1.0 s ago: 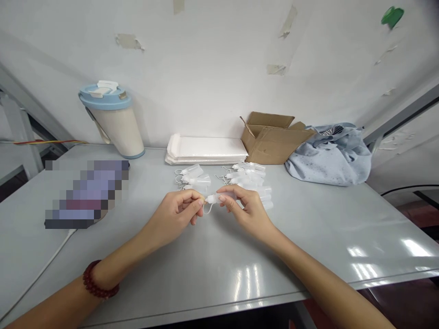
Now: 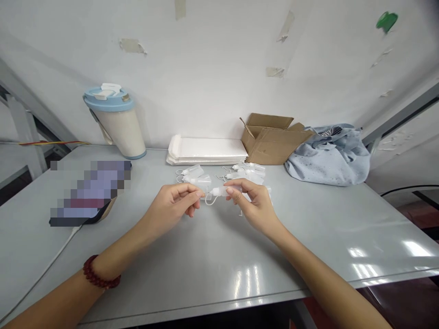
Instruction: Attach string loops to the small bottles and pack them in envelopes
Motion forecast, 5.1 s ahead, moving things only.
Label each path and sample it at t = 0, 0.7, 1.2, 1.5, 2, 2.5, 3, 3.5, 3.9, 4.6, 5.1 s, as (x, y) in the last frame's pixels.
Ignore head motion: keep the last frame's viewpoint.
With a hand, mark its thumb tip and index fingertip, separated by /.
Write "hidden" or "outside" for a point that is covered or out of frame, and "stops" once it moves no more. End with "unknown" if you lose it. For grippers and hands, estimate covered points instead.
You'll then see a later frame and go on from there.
small translucent bottle with white cap and string: (222, 192) (205, 185) (203, 189) stops
small translucent bottle with white cap and string: hidden hidden hidden hidden (244, 198) (230, 198) (225, 200) (223, 203) stops
left hand: (203, 192)/(199, 207) (195, 187)/(190, 197) (190, 186)/(186, 195) (190, 184)/(187, 187) (194, 187)/(191, 190) (205, 197)/(206, 188) (210, 200)/(202, 215) (210, 199)/(205, 215) (210, 200)/(208, 214) stops
right hand: (228, 188)/(223, 190) (230, 187)/(226, 180) (242, 184)/(234, 183) (244, 188)/(239, 187) (243, 201)/(240, 197) (230, 197)/(225, 203) (228, 198)/(222, 206) (227, 200)/(220, 207) stops

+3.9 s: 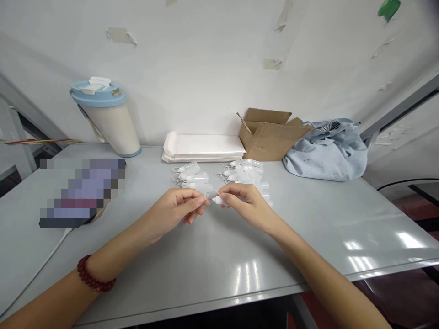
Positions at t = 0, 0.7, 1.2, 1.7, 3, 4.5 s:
small translucent bottle with white cap and string: (220, 200) (220, 201) (220, 202) (219, 202) (213, 209) (214, 195)
left hand: (207, 198)/(205, 212) (208, 198)/(207, 211) (208, 199)/(206, 213) (207, 199)/(205, 213) (210, 207)/(205, 221) (204, 195)/(202, 209)
right hand: (224, 197)/(217, 203) (224, 198)/(217, 205) (224, 198)/(217, 206) (221, 198)/(216, 206) (213, 203)/(212, 209) (216, 192)/(215, 199)

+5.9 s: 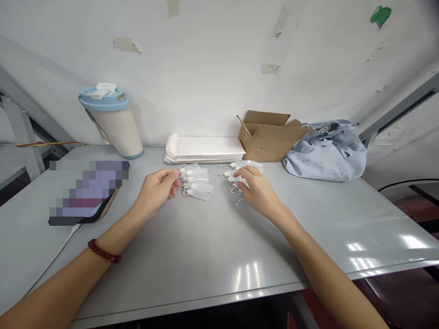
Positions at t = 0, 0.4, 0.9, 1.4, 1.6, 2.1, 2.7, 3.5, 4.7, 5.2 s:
small translucent bottle with white cap and string: hidden hidden (234, 178) (228, 183) (226, 185) (224, 188) (224, 188) (221, 190) (219, 188) (217, 190)
left hand: (182, 172)/(182, 178) (184, 174)/(182, 169) (190, 179)/(190, 175) (209, 201)/(210, 199) (208, 199)/(209, 205) unknown
right hand: (241, 181)/(233, 179) (244, 182)/(235, 175) (241, 172)/(236, 173) (235, 170)/(232, 177) (233, 172)/(232, 179) (230, 175)/(229, 182) (230, 176)/(229, 182) (226, 180)/(226, 186) (222, 189)/(219, 187) (220, 192)/(218, 192)

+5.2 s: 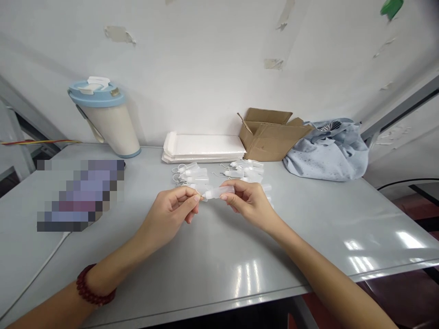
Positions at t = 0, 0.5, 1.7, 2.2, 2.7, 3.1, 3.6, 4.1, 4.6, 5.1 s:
small translucent bottle with white cap and string: (218, 193) (219, 192) (188, 166) stops
small translucent bottle with white cap and string: hidden hidden hidden hidden (234, 174) (229, 179) (226, 184) (224, 185) (222, 190) (219, 192)
left hand: (201, 197)/(197, 211) (202, 196)/(199, 210) (174, 171)/(176, 170) (170, 175)/(170, 164) (183, 181)/(186, 173) (198, 192)/(199, 182) (200, 189)/(200, 198) (201, 189)/(200, 200) (201, 192)/(200, 202) (201, 198)/(199, 207)
right hand: (221, 194)/(218, 193) (221, 194)/(218, 191) (242, 178)/(235, 176) (233, 184)/(231, 180) (237, 178)/(229, 176) (235, 176)/(231, 173) (230, 180)/(226, 180) (229, 183)/(225, 182) (225, 187)/(220, 186) (223, 190)/(217, 190)

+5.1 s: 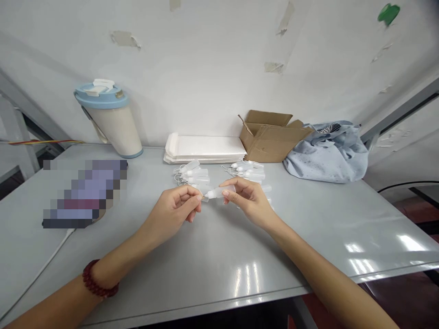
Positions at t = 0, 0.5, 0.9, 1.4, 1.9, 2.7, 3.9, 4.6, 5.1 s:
small translucent bottle with white cap and string: (219, 192) (218, 193) (218, 192) (203, 206) stops
small translucent bottle with white cap and string: hidden hidden hidden hidden hidden hidden (241, 186) (227, 196) (225, 197)
left hand: (202, 198)/(200, 207) (195, 185)/(200, 198) (200, 194)/(200, 206) (189, 199)/(185, 214) (183, 204)/(172, 214) (196, 215)/(199, 214) (200, 203)/(196, 212) (203, 191)/(202, 200) (205, 197)/(206, 203)
right hand: (223, 191)/(218, 190) (222, 190)/(217, 190) (220, 191)/(217, 190) (215, 204)/(211, 196) (243, 186)/(236, 185) (253, 186)/(245, 185) (240, 188)/(234, 181) (224, 200)/(218, 195) (222, 201)/(215, 196)

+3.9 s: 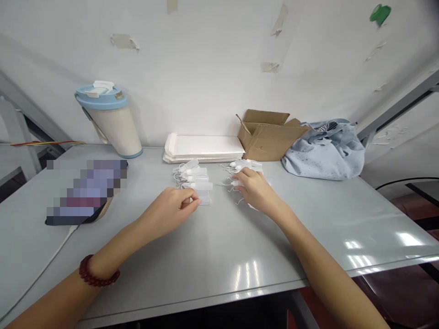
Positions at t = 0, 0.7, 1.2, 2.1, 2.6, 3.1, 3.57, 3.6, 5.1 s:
small translucent bottle with white cap and string: (239, 184) (225, 193) (223, 194) (221, 200) (218, 206) (219, 202) (222, 198) (222, 199) hidden
left hand: (199, 200)/(195, 210) (202, 189)/(201, 198) (204, 194)/(205, 201) (203, 200)/(206, 208) (202, 204)/(206, 214) (204, 204)/(207, 210) (204, 200)/(207, 204) (204, 200)/(206, 205) (183, 178)/(183, 177)
right hand: (239, 186)/(233, 179) (222, 197)/(217, 193) (221, 198)/(214, 193) (219, 203)/(211, 197) (217, 207)/(207, 204) (215, 206)/(209, 202) (216, 201)/(212, 197) (216, 202)/(211, 197) (260, 181)/(253, 183)

